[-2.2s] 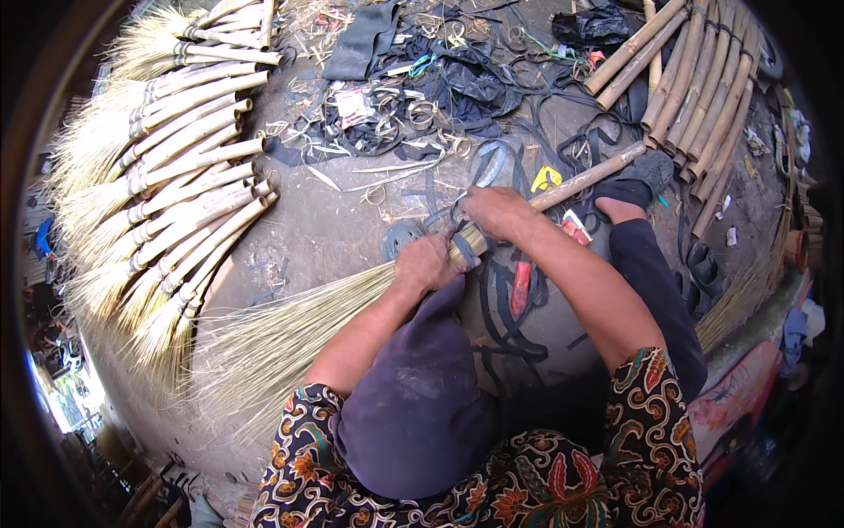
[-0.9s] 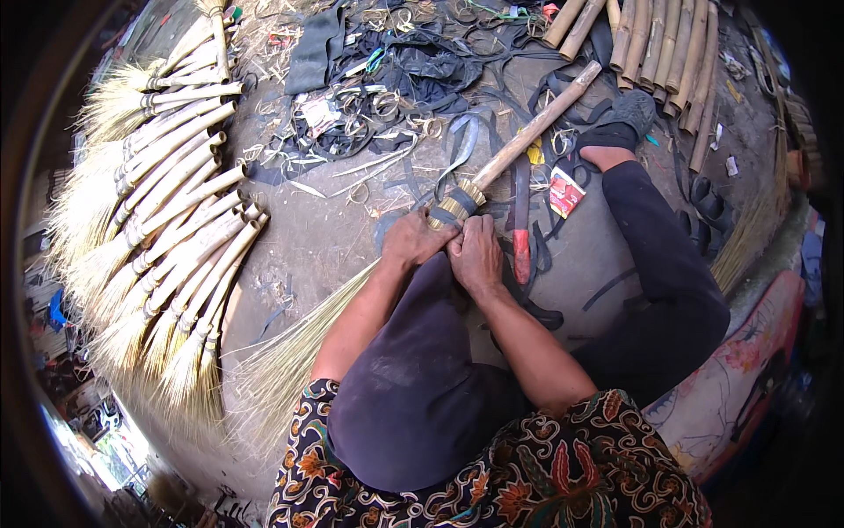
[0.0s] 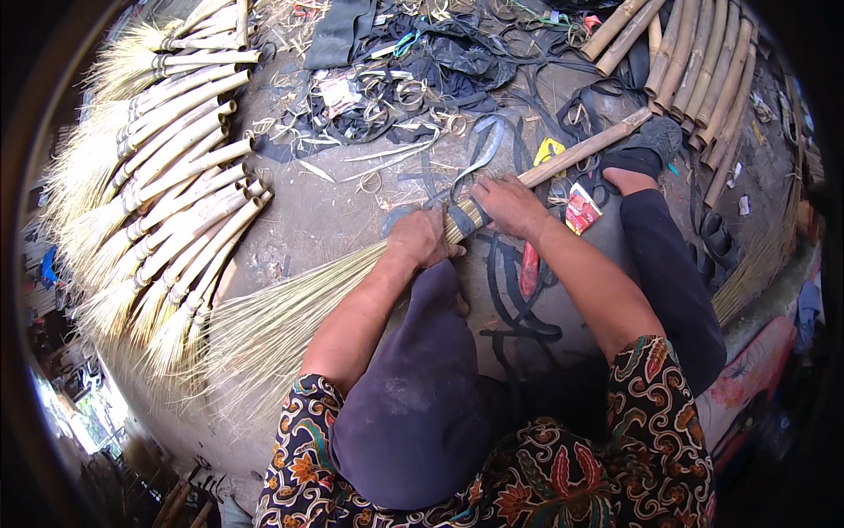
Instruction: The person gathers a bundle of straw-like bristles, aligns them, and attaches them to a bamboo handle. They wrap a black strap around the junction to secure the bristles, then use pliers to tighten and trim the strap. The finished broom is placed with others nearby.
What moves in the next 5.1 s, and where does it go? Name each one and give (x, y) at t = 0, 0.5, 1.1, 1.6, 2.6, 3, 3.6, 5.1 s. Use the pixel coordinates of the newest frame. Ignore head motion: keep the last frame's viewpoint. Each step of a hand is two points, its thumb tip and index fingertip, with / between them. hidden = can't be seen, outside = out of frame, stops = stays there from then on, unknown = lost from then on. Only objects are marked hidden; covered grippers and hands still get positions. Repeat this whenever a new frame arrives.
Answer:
straw broom with bamboo handle: (462, 216) (416, 197) (293, 258) (107, 245) (133, 254) stops
small red and white packet: (582, 209) (582, 209) (582, 209) (582, 209) (582, 209) (582, 213) (563, 204) hidden
bundle of loose straw bristles: (749, 275) (749, 275) (749, 275) (749, 275) (749, 275) (749, 275) (749, 275) (710, 311)
left hand: (461, 254)/(440, 210) (418, 241)/(415, 186) (278, 316)/(279, 280) (262, 300)/(205, 252) (580, 400)/(583, 355) (552, 469)/(579, 425) (543, 476)/(580, 428) (452, 292)/(412, 197)
right hand: (491, 226)/(474, 193) (520, 204)/(538, 154) (584, 173)/(590, 168) (349, 165)/(379, 127) (663, 202)/(666, 200) (606, 199)/(611, 183) (568, 212)/(576, 204) (666, 343)/(674, 359)

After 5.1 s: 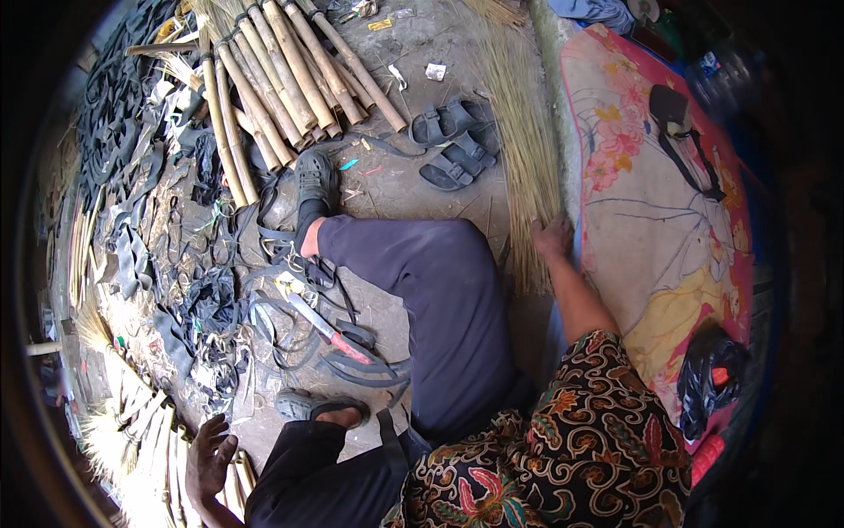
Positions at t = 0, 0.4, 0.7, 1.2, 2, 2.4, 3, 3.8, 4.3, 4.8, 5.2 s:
bundle of loose straw bristles: (525, 152) (521, 161) (515, 147) (519, 146) (518, 161) (526, 163) (519, 162) (510, 138) (539, 121) (490, 133) (490, 133)
left hand: (236, 439)/(218, 415) (235, 431)/(220, 413) (232, 427)/(219, 411) (234, 426)/(220, 413) (231, 427)/(219, 413) (231, 427)/(218, 410) (233, 427)/(220, 413) (240, 427)/(226, 410) (239, 426)/(227, 408) (238, 435)/(217, 406) (339, 505)/(298, 447)
right hand: (534, 219)/(563, 212) (527, 212)/(561, 209) (507, 220)/(542, 206) (518, 220)/(527, 219) (515, 225)/(528, 227) (523, 224)/(532, 227) (517, 233)/(530, 233) (521, 228)/(530, 226) (540, 210)/(545, 205) (474, 130)/(491, 122) (296, 295)/(297, 273)

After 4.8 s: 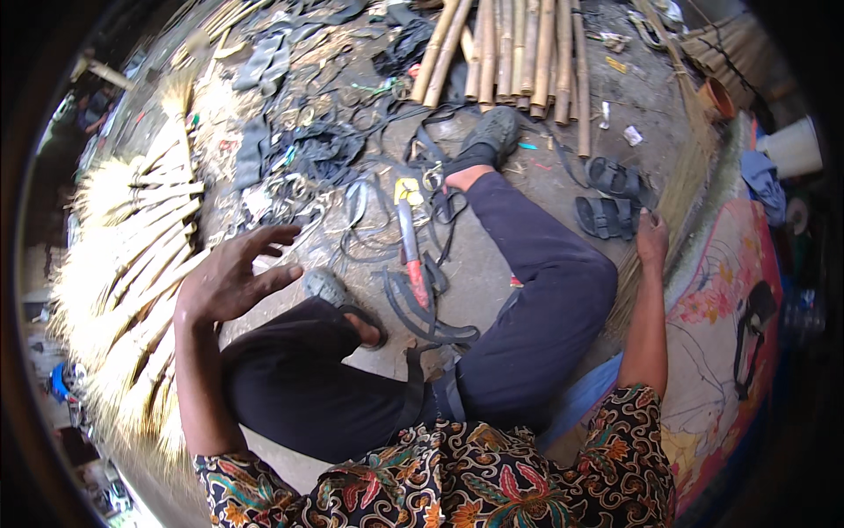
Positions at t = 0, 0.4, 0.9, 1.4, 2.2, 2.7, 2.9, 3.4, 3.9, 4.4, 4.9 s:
red-handled knife: (411, 253) (411, 253) (428, 250) (428, 243) (427, 239) (419, 239) (416, 246) stops
brown bucket holding wrappers: hidden hidden hidden (379, 500) (378, 511) (260, 429) (206, 315) (342, 112) (552, 75) (579, 146) (577, 146)
left hand: (302, 277)/(294, 234) (391, 417)/(400, 335) (278, 349)/(253, 264) (356, 461)/(336, 458) (368, 505)/(358, 485) (226, 452)/(225, 441) (190, 369)/(182, 356) (270, 166)/(272, 147) (223, 293)/(231, 289) (367, 482)/(372, 477) (403, 496)/(408, 483)
right hand: (640, 206)/(651, 209) (421, 205)/(432, 189) (423, 279)/(429, 275) (433, 265)/(440, 263) (429, 270)/(436, 267) (413, 265)/(419, 263) (393, 249)/(401, 250) (399, 158)/(418, 126) (587, 143)/(583, 125) (602, 169)/(595, 163) (610, 167)/(603, 167)

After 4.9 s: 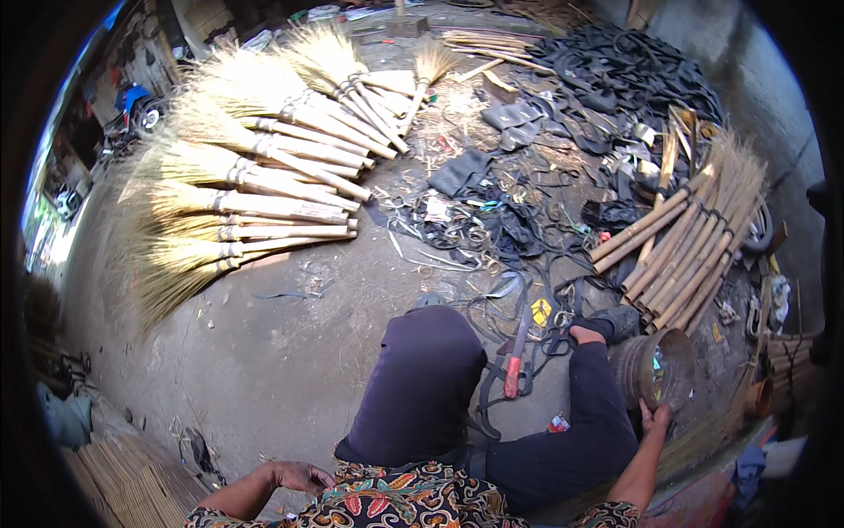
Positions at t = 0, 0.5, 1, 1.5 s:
left hand: (324, 498)/(336, 493) (327, 512)/(334, 512) (339, 513)/(345, 513) (360, 512)/(365, 513)
right hand: (663, 399)/(657, 396) (582, 452)/(575, 451) (509, 506)/(496, 499) (534, 524)/(520, 524)

